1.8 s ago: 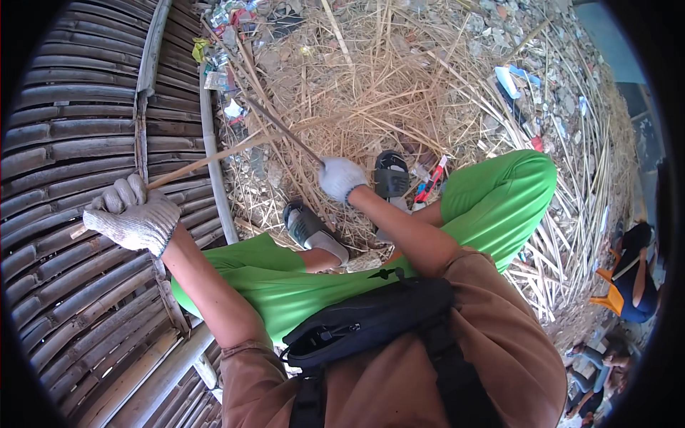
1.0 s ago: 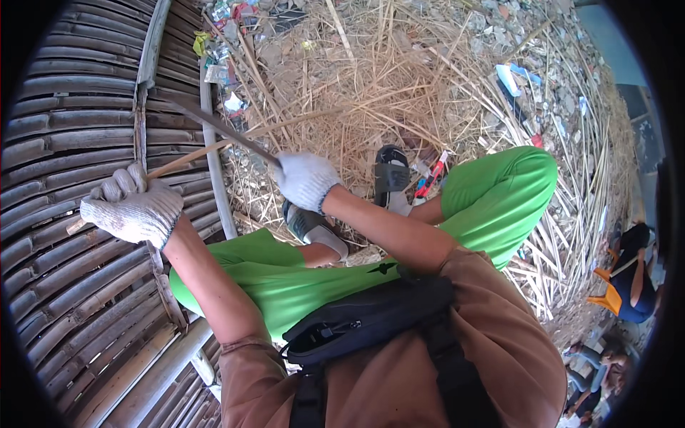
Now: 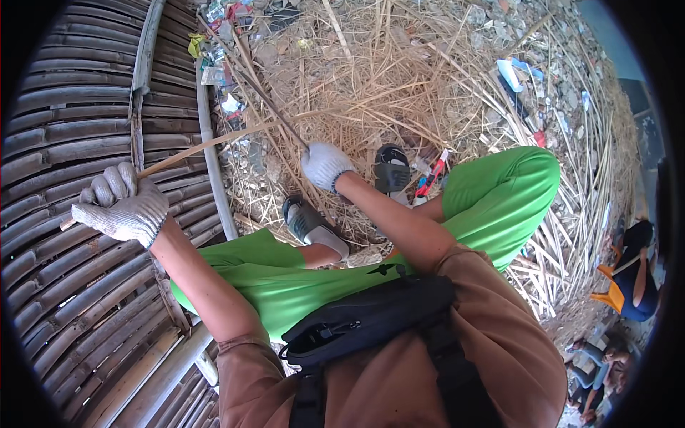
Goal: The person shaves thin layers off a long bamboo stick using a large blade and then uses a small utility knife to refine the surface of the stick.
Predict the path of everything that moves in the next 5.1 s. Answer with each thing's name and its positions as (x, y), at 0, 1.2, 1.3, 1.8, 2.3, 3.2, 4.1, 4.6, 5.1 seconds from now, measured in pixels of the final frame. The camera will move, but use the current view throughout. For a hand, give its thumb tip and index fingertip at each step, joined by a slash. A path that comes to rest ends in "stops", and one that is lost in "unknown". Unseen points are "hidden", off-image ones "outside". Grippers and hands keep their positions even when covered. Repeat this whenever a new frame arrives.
long thin bamboo stick: (201, 147) (212, 141) (213, 139) (211, 142) (193, 145) (204, 158) (204, 166) (219, 152) (218, 144)
large machete blade: (292, 131) (369, 133) (355, 135) (337, 139) (359, 132) (343, 143) (320, 144) (360, 133) (354, 126)
left hand: (77, 195)/(98, 204) (85, 184)/(112, 200) (83, 183)/(109, 200) (91, 176)/(111, 197) (78, 168)/(89, 156) (66, 212)/(88, 186) (85, 206)/(95, 196) (82, 198)/(95, 188) (81, 185)/(94, 179)
right hand: (304, 156)/(310, 156) (372, 168)/(373, 166) (356, 168)/(358, 165) (335, 164)/(340, 162) (363, 169)/(364, 166) (339, 155)/(346, 161) (322, 157)/(329, 157) (359, 144)/(362, 148) (350, 143)/(356, 145)

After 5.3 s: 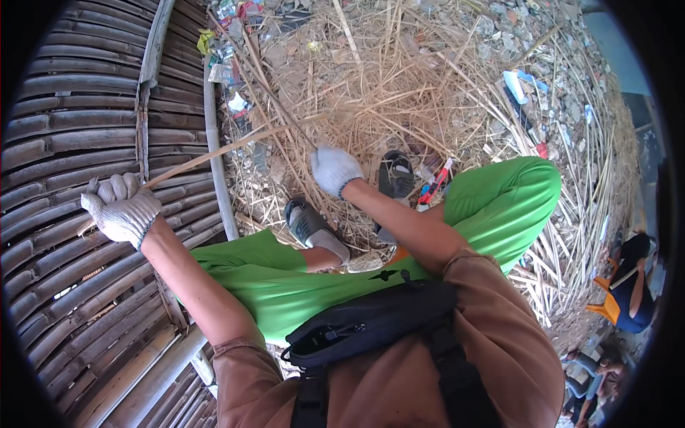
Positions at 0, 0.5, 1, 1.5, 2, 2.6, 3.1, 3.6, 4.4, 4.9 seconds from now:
long thin bamboo stick: (212, 155) (205, 150) (204, 139) (213, 134) (215, 134) (217, 137) (228, 127) (213, 141) (209, 154) (212, 153)
large machete blade: (304, 134) (320, 134) (335, 140) (366, 146) (342, 145) (347, 135) (355, 138) (336, 133) (353, 146) (366, 145)
left hand: (84, 192)/(96, 186) (82, 180)/(94, 180) (80, 159)/(94, 166) (88, 152)/(99, 155) (76, 156)/(94, 155) (77, 181)/(93, 172) (83, 157)/(100, 150) (76, 175)/(92, 164) (81, 190)/(102, 172) (82, 191)/(100, 177)
right hand: (319, 157)/(323, 158) (327, 153)/(332, 157) (335, 156)/(336, 158) (354, 160)/(360, 165) (334, 157)/(340, 164) (343, 156)/(346, 159) (347, 152)/(354, 158) (333, 156)/(336, 157) (351, 167)/(352, 169) (364, 171)/(367, 172)

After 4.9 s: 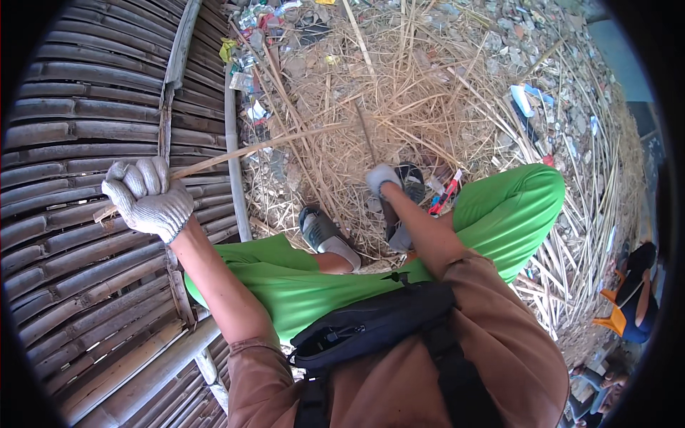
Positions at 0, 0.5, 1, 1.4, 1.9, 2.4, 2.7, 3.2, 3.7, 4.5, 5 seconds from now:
long thin bamboo stick: (230, 155) (208, 134) (209, 137) (210, 143) (207, 136) (218, 136) (205, 135) (291, 118) (314, 152) (215, 178) (219, 173)
large machete blade: (372, 156) (370, 158) (375, 152) (369, 160) (377, 157) (376, 161) (370, 154) (393, 115) (423, 117) (392, 177) (339, 172)
left hand: (104, 182)/(122, 170) (235, 118)/(228, 115) (234, 130)/(224, 119) (234, 138)/(226, 121) (235, 132)/(223, 117) (227, 133)/(217, 120) (222, 127)/(219, 117) (286, 132)/(293, 112) (350, 165)/(353, 152) (167, 169)/(192, 153) (207, 148)/(221, 137)
right hand: (371, 182)/(373, 183) (370, 174)/(369, 181) (373, 174)/(376, 179) (370, 181)/(372, 187) (377, 175)/(380, 181) (375, 175)/(380, 180) (367, 169)/(369, 172) (363, 144)/(361, 135) (409, 109)/(395, 118) (382, 169)/(376, 175) (343, 171)/(349, 170)

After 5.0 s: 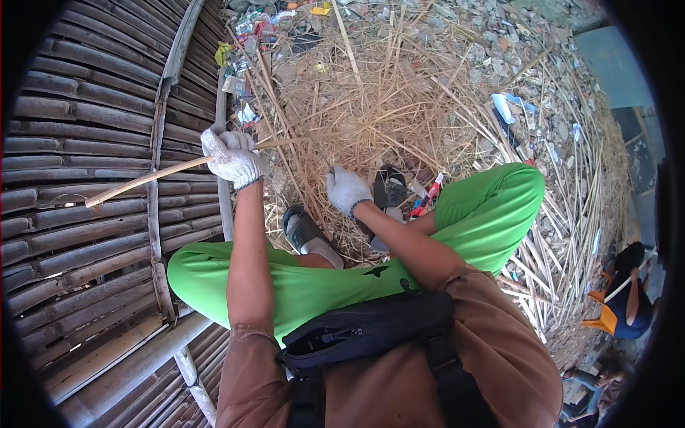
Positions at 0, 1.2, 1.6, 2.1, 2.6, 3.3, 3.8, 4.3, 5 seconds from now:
long thin bamboo stick: (214, 158) (205, 142) (204, 156) (202, 175) (189, 154) (184, 163) (229, 152) (213, 157) (230, 156)
large machete blade: (330, 171) (327, 165) (324, 164) (329, 169) (361, 126) (412, 98) stops
red utility knife: (429, 196) (429, 196) (429, 196) (429, 196) (429, 196) (419, 188) (441, 40) outside (235, 50)
left hand: (205, 133)/(220, 124) (198, 122)/(217, 114) (192, 139)/(213, 132) (200, 149)/(213, 147) (175, 137)/(179, 118) (161, 192)/(187, 135) (245, 181)/(230, 102) (220, 235)/(186, 127) (225, 172)/(249, 156)
right hand: (334, 171)/(339, 170) (329, 178)/(334, 179) (330, 179)/(334, 179) (338, 186)/(340, 181) (364, 133)/(368, 138) (432, 162)/(443, 167) (393, 8)/(393, 13) outside (235, 49)/(248, 38)

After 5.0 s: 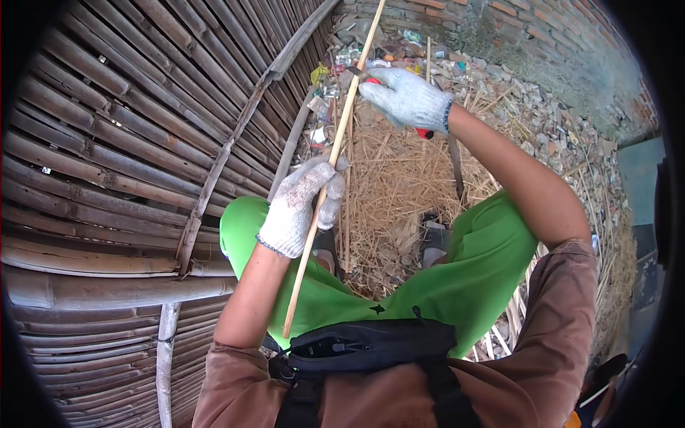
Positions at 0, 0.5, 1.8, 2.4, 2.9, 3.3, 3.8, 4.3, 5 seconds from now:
long thin bamboo stick: (334, 158) (337, 170) (356, 157) (355, 164) (353, 168) (354, 172) (334, 185) (310, 191) (352, 200)
red utility knife: (391, 94) (399, 82) (433, 125) (380, 147) (372, 154) (393, 128) (378, 165) (333, 168) (370, 197)
left hand: (329, 167)/(345, 166) (344, 143)/(360, 132) (358, 172)/(370, 160) (356, 175)/(363, 170) (355, 174)/(364, 180) (358, 176)/(367, 173) (334, 201)/(345, 190) (311, 204)/(325, 198) (351, 203)/(361, 217)
right hand: (364, 85)/(371, 80) (387, 91)/(383, 71) (388, 114)/(397, 105) (368, 159)/(375, 149) (363, 169)/(375, 159) (375, 125)/(394, 122) (361, 148)/(369, 132) (329, 165)/(334, 149) (364, 199)/(377, 182)

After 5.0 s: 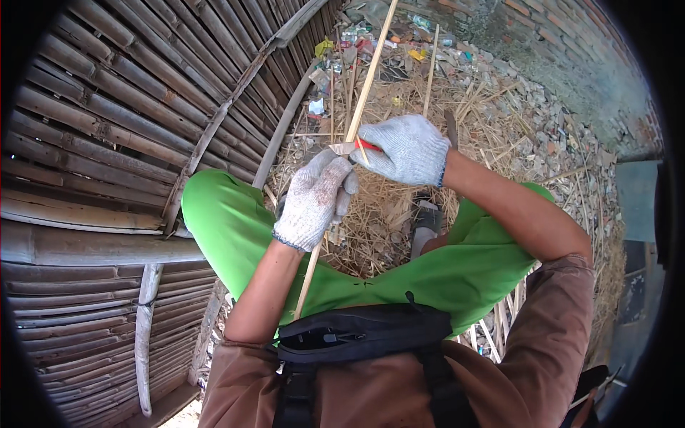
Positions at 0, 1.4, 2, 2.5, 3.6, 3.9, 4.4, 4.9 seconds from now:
long thin bamboo stick: (345, 155) (345, 154) (341, 152) (352, 159) (351, 164) stops
red utility knife: (364, 146) (419, 57) (370, 143) (368, 150) (371, 161) (413, 84) (371, 151) (388, 118)
left hand: (344, 157)/(352, 174) (344, 168)/(353, 164) (342, 162)/(353, 162) (348, 174)/(359, 178) (341, 182)/(356, 181) (346, 187)/(363, 191) (342, 175)/(356, 180) (345, 180)/(362, 186)
right hand: (357, 157)/(371, 143) (414, 70)/(426, 73) (362, 151)/(383, 139) (364, 160)/(379, 146) (365, 173)/(378, 158) (395, 101)/(415, 104) (367, 168)/(380, 151) (380, 127)/(398, 123)

